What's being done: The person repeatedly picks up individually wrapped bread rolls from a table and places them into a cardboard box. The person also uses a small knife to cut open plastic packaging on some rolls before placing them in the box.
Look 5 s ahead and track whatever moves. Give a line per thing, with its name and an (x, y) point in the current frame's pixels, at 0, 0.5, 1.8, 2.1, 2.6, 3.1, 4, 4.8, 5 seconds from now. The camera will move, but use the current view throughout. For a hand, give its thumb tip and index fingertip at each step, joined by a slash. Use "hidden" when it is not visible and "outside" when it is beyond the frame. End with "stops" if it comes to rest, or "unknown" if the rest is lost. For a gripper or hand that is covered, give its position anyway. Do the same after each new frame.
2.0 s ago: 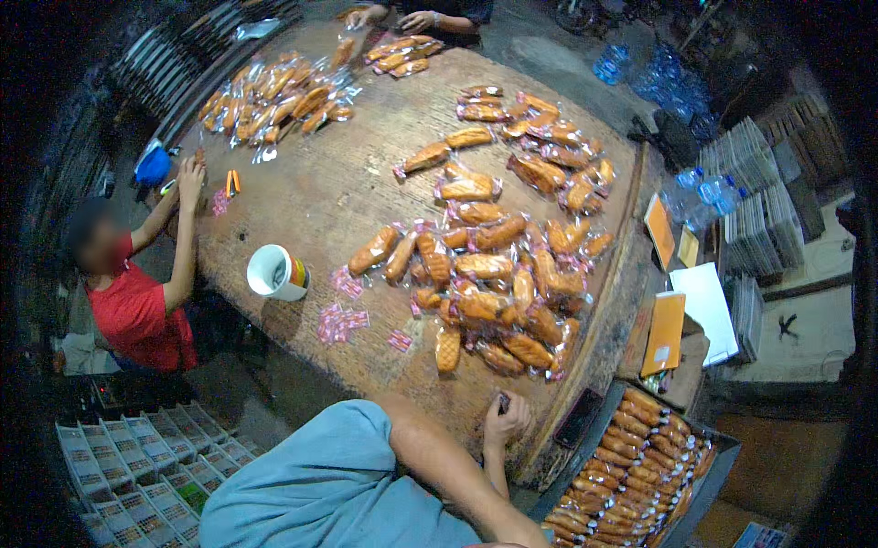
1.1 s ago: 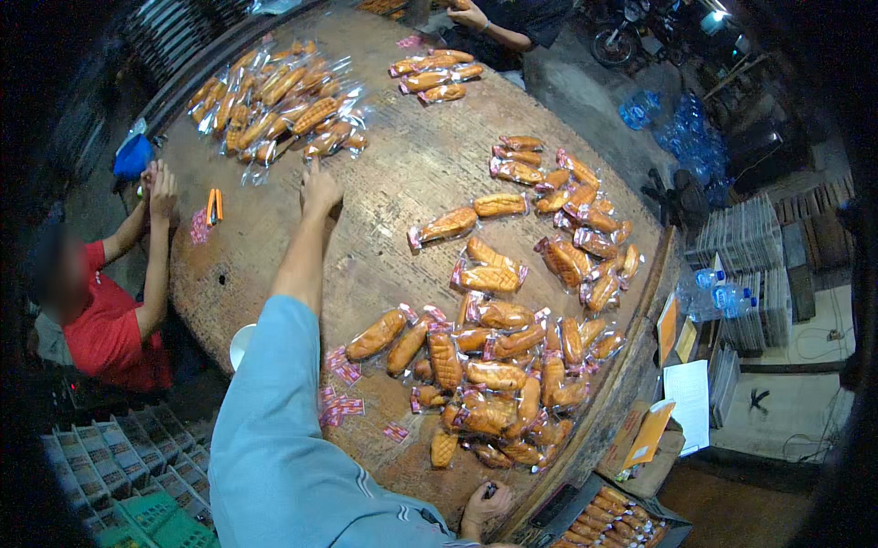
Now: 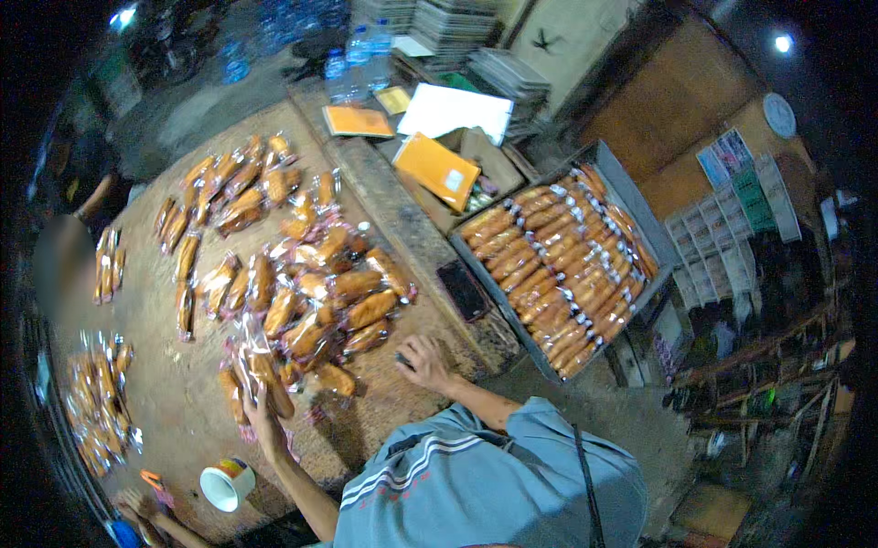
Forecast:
long bread roll in clear wrapper: (265, 375) (282, 415) (307, 408) stops
small orange and blue cutter: (405, 360) (426, 361) (474, 335) stops
bunch of wrapped bread rolls: (497, 226) (497, 226) (513, 217) (524, 212) (554, 206) stops
left hand: (260, 384)/(253, 373) (262, 407)/(241, 411) (526, 226)/(518, 195) (525, 221)/(520, 195) (510, 202)/(502, 189) (530, 225)/(531, 211) (530, 232)/(538, 210) (536, 239)/(539, 194) (528, 234)/(534, 190)
right hand: (400, 364)/(401, 349) (413, 370)/(412, 353) (547, 223)/(549, 190) (542, 219)/(544, 191) (612, 226)/(616, 214) (640, 297)/(649, 299) (639, 298)/(638, 300) (642, 298)/(653, 303) (640, 298)/(648, 305)

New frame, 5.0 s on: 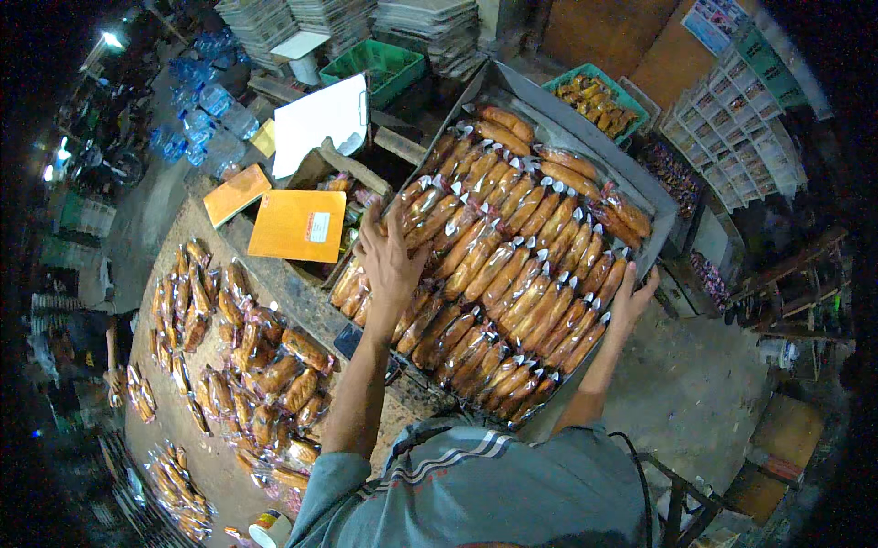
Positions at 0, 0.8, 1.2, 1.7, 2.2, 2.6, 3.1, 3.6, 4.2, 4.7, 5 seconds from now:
left hand: (426, 247)/(399, 197) (442, 260)/(415, 210) (453, 268)/(427, 215) (469, 274)/(445, 218) (482, 281)/(460, 229) (494, 294)/(483, 241) (505, 300)/(490, 249) (518, 319)/(512, 262) (540, 344)/(546, 293) (535, 348)/(564, 342) (545, 363)/(563, 345)

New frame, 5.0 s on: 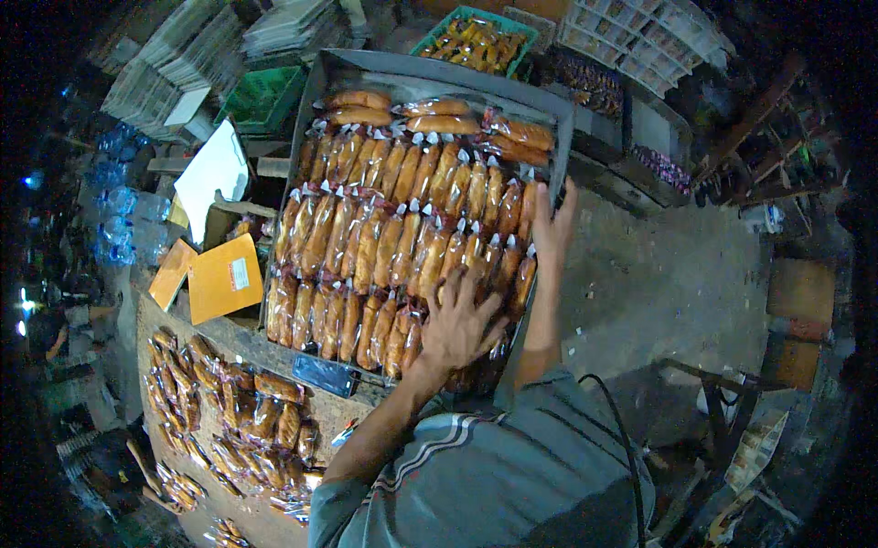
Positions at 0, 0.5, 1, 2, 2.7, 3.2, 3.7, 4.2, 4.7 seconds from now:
left hand: (492, 319)/(504, 294) (372, 319)/(358, 287) (285, 441)/(265, 437) (321, 457)/(301, 451) (318, 453)/(299, 450) (318, 466)/(303, 464) (304, 475)/(292, 476) (287, 481)/(274, 484) (284, 462)/(272, 464)
right hand: (539, 186)/(560, 176) (548, 180)/(573, 171) (367, 200)/(375, 169) (362, 204)/(380, 175) (360, 204)/(366, 177) (362, 198)/(383, 184) (347, 192)/(340, 155) (337, 252)/(324, 219) (330, 223)/(309, 211)

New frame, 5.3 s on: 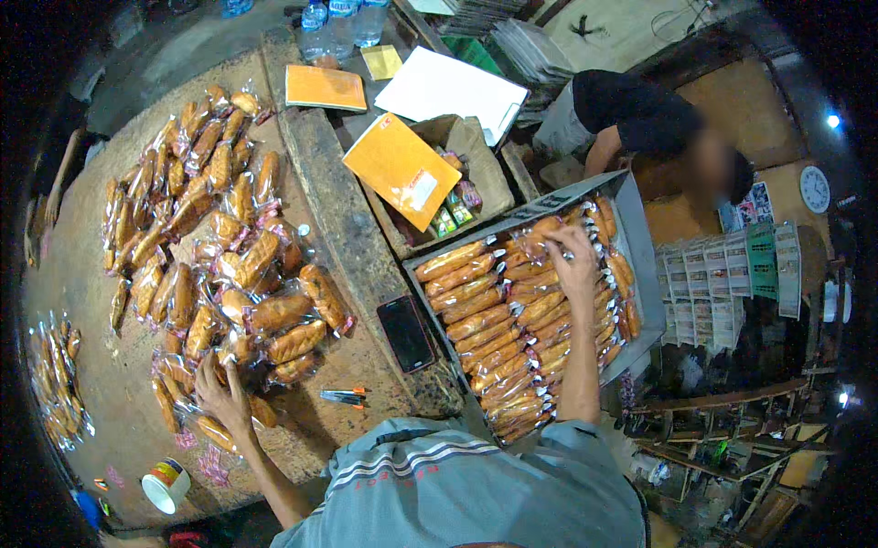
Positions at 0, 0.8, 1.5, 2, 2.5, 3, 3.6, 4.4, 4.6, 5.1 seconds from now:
left hand: (225, 366)/(208, 355) (227, 358)/(209, 346) (245, 367)/(224, 355) (315, 342)/(298, 318) (266, 344)/(230, 329) (145, 354)/(127, 346) (107, 320)/(88, 314) (187, 390)/(174, 383) (318, 314)/(313, 297) (517, 245)/(525, 214)
right hand: (553, 245)/(551, 234) (533, 237)/(531, 224) (494, 277)/(499, 264) (409, 372)/(408, 363) (375, 387)/(370, 373) (335, 394)/(327, 363) (332, 382)/(333, 358) (436, 363)/(436, 350) (533, 297)/(551, 281) (529, 267)/(558, 233)

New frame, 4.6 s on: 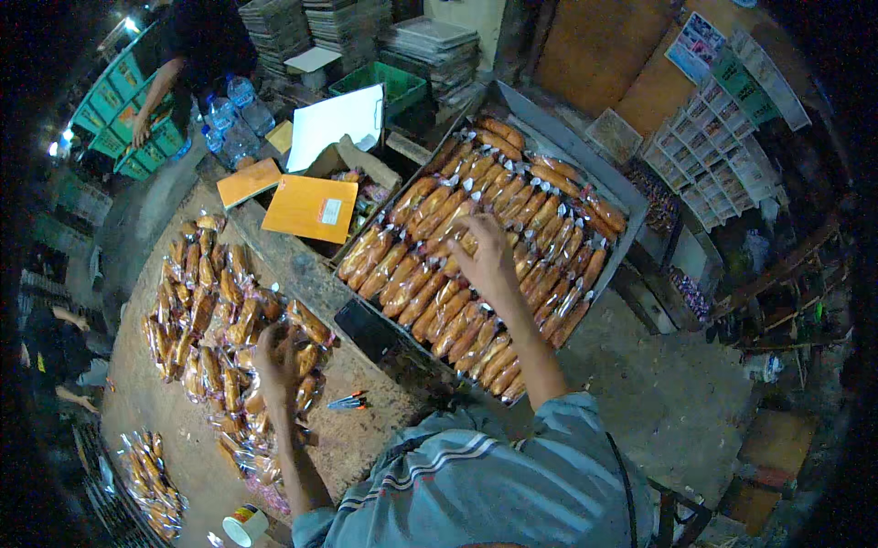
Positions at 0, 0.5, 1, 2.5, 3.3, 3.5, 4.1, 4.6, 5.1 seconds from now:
bunch of wrapped bread rolls: (427, 205) (434, 203) (444, 207) (469, 170) (459, 167) stops
small bunch of wrapped bread rolls: hidden hidden hidden (496, 250) (496, 250) (494, 250) (502, 240) (520, 221) (530, 209)
left hand: (289, 340)/(280, 329) (423, 210)/(414, 181) (430, 222)/(418, 190) (464, 175)/(462, 141) (466, 263)/(454, 224) (465, 272)/(447, 225) (474, 241)/(475, 200) (461, 246)/(490, 216) (483, 277)/(489, 237)
right hand: (445, 245)/(456, 222) (449, 222)/(460, 177) (454, 223)/(462, 189) (489, 185)/(506, 149) (513, 237)/(523, 216) (509, 253)/(518, 224) (520, 232)/(527, 220) (535, 234)/(548, 191) (571, 265)/(580, 248)

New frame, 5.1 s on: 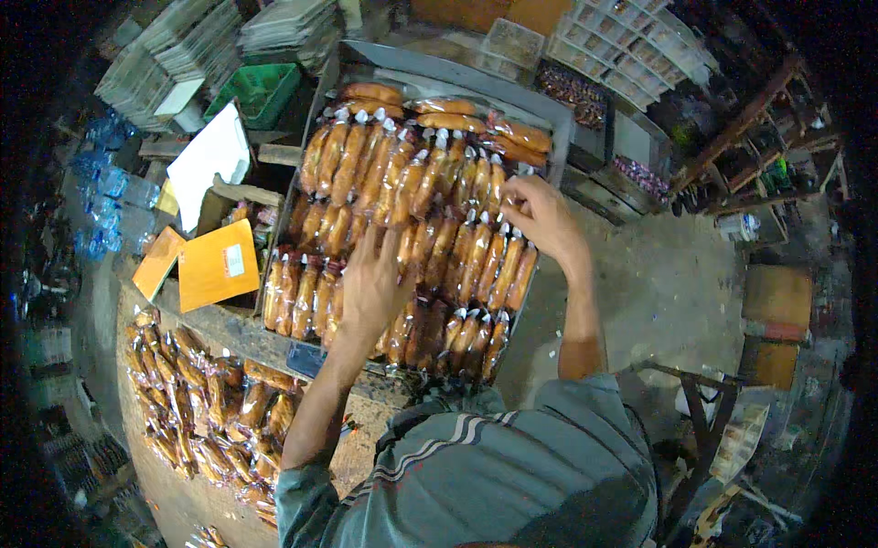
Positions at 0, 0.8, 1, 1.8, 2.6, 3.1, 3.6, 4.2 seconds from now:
pair of wrapped bread rolls: (513, 275) (508, 261) (519, 230) (528, 205) stops
left hand: (407, 265)/(396, 221) (451, 235)/(444, 181) (453, 205)/(458, 152) (465, 239)/(452, 177) (404, 218)/(398, 178) (418, 323)/(417, 304) (420, 331)/(418, 303) (418, 331)/(419, 302)
right hand: (502, 212)/(505, 189) (521, 252)/(521, 219) (526, 223)/(523, 193) (495, 251)/(537, 178) (445, 146)/(451, 119) (527, 272)/(534, 270) (508, 286)/(505, 280) (500, 288)/(491, 276)

